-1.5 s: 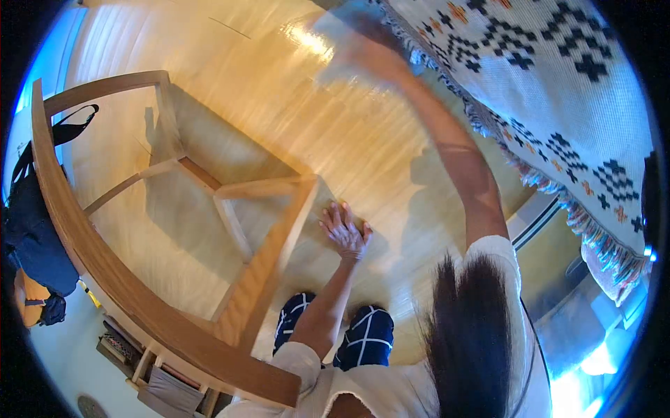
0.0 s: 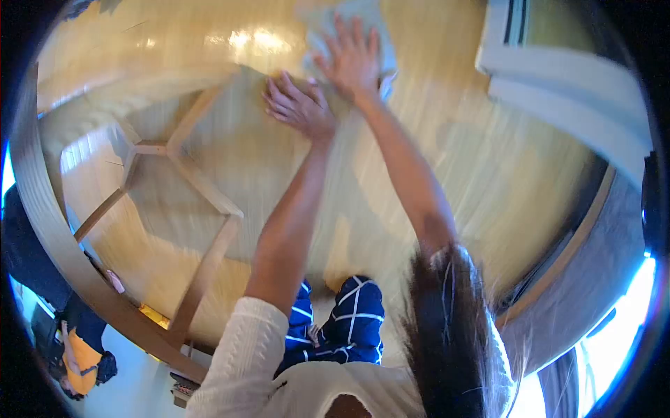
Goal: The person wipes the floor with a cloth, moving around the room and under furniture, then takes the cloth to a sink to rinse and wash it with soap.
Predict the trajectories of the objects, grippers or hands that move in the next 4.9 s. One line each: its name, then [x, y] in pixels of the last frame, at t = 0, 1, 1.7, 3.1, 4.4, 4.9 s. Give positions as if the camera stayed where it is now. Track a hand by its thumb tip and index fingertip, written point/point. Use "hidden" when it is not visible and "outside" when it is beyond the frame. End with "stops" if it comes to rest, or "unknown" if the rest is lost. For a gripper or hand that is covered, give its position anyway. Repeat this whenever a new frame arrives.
grey and pink cleaning cloth: [351, 50] [298, 220] [326, 226] [467, 183] [379, 335] [341, 333]
left hand: [313, 80]/[277, 73] [262, 224]/[241, 227] [264, 225]/[243, 227] [328, 220]/[302, 213] [277, 268]/[273, 244] [252, 268]/[248, 260]
right hand: [318, 56]/[327, 32] [288, 236]/[284, 219] [319, 244]/[317, 228] [447, 182]/[463, 168] [379, 330]/[386, 335] [339, 326]/[348, 331]

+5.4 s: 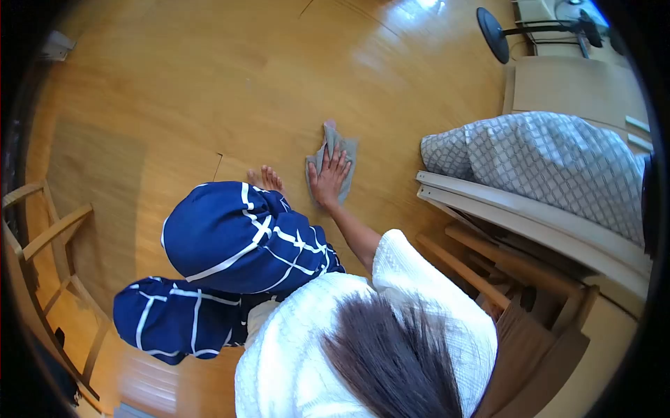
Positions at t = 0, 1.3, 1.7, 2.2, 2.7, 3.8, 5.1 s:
grey and pink cleaning cloth: [333, 162] [205, 118] [390, 176] [269, 95] [305, 116] [89, 163] [376, 288]
left hand: [217, 240]/[215, 241] [315, 224]/[344, 209] unknown
right hand: [311, 165]/[329, 147] [201, 139]/[196, 118] [368, 173]/[389, 171] [244, 96]/[254, 75] [296, 130]/[297, 108] [100, 170]/[90, 163] [382, 275]/[395, 284]

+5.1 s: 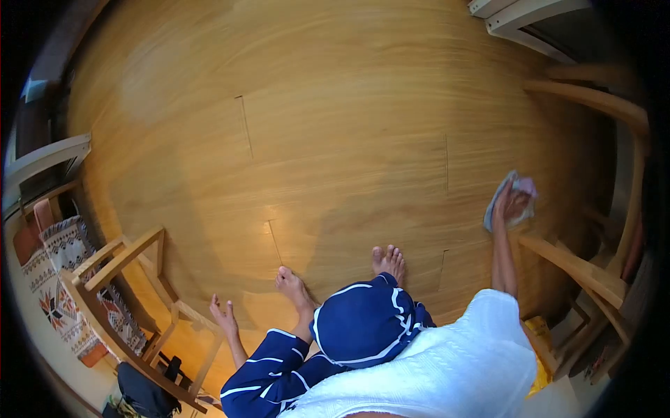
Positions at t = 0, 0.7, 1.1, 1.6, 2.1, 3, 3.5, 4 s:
grey and pink cleaning cloth: [510, 201] [372, 100] [398, 170] [194, 301] [229, 228] [487, 256] [508, 223] [522, 206]
left hand: [229, 302]/[214, 294] [240, 338]/[230, 339] [224, 329]/[223, 336] [226, 333]/[227, 333] [227, 331]/[227, 333] [280, 312]/[258, 309] [276, 337]/[258, 332] [312, 348]/[296, 343]
right hand: [512, 180]/[530, 188] [353, 108]/[361, 89] [374, 168]/[386, 150] [199, 314]/[187, 308] [220, 227]/[214, 217] [478, 250]/[495, 241] [513, 212]/[520, 203] [522, 214]/[527, 200]

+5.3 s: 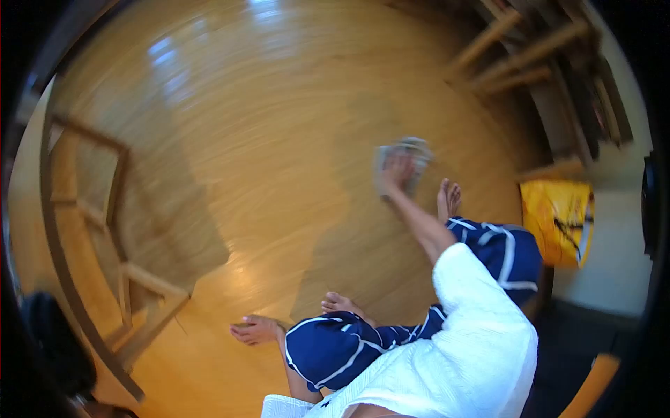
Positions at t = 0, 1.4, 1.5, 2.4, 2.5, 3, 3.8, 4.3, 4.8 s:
grey and pink cleaning cloth: [403, 165] [472, 133] [483, 133] [245, 221] [266, 274] [444, 171] [465, 170] [490, 194] hidden
left hand: [245, 312]/[230, 319] [438, 191]/[430, 174] [407, 200]/[395, 184] [329, 276]/[309, 284] [329, 278]/[309, 283] [325, 279]/[308, 282] [333, 284]/[312, 291] [442, 178]/[428, 155] unknown
right hand: [380, 160]/[392, 147] [484, 133]/[476, 130] [499, 144]/[490, 132] [235, 244]/[225, 213] [264, 291]/[243, 278] [443, 184]/[436, 170] [459, 180]/[454, 172] [489, 190]/[488, 186] unknown

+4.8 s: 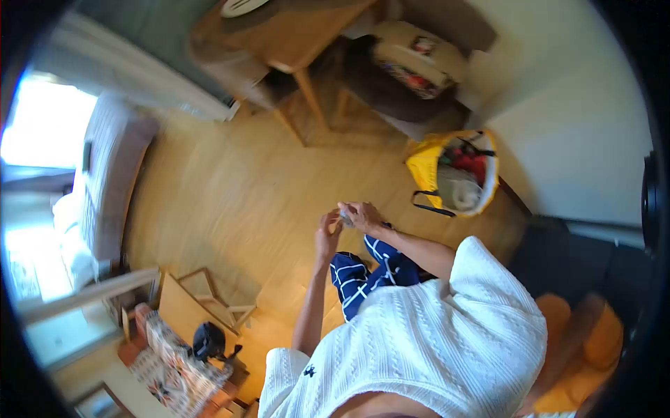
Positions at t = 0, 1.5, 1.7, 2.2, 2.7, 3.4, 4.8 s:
grey and pink cleaning cloth: [347, 216] [335, 379] [333, 387] outside outside outside [543, 379]
left hand: [342, 223]/[337, 213] [332, 417]/[327, 409] outside/[325, 415] outside outside [541, 416]/[537, 415] [549, 382]/[546, 380]
right hand: [342, 208]/[347, 212] [322, 357]/[314, 359] [314, 367]/[310, 367] [322, 411]/[326, 412] outside outside [539, 409]/[535, 410]

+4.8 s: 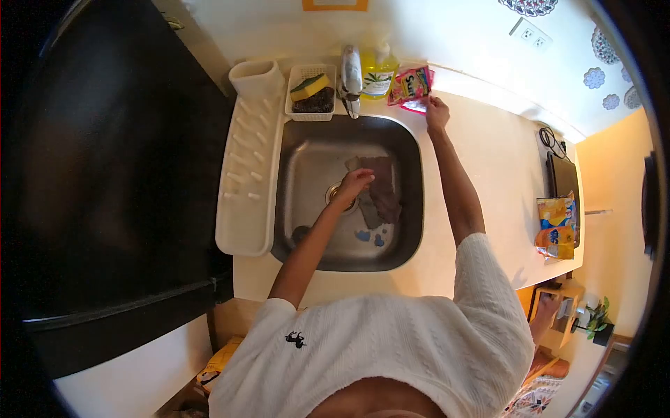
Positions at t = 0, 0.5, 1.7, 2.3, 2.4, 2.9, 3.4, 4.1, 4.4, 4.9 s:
opened white and pink detergent sachet: [418, 103] [466, 142] [419, 172] [407, 170] [408, 170] [407, 168] [409, 175] [388, 149] [414, 101] [401, 85]
pink Surf detergent sachet: [409, 85] [404, 126] [417, 72] [417, 58] [417, 58] [409, 62] [400, 65] stops
left hand: [374, 175]/[373, 171] [399, 156]/[402, 142] [406, 63]/[405, 61] [409, 67]/[410, 57] [409, 69]/[411, 58] [404, 79]/[406, 76] [414, 114]/[420, 102] [382, 146]/[376, 142] [390, 133]/[378, 120] [353, 151]/[346, 144]
right hand: [424, 95]/[428, 98] [468, 153]/[465, 152] [430, 182]/[430, 175] [424, 169]/[421, 162] [423, 169]/[421, 161] [425, 169]/[424, 160] [427, 174]/[427, 167] [395, 157]/[394, 148] [422, 105]/[423, 103] [390, 144]/[391, 134]

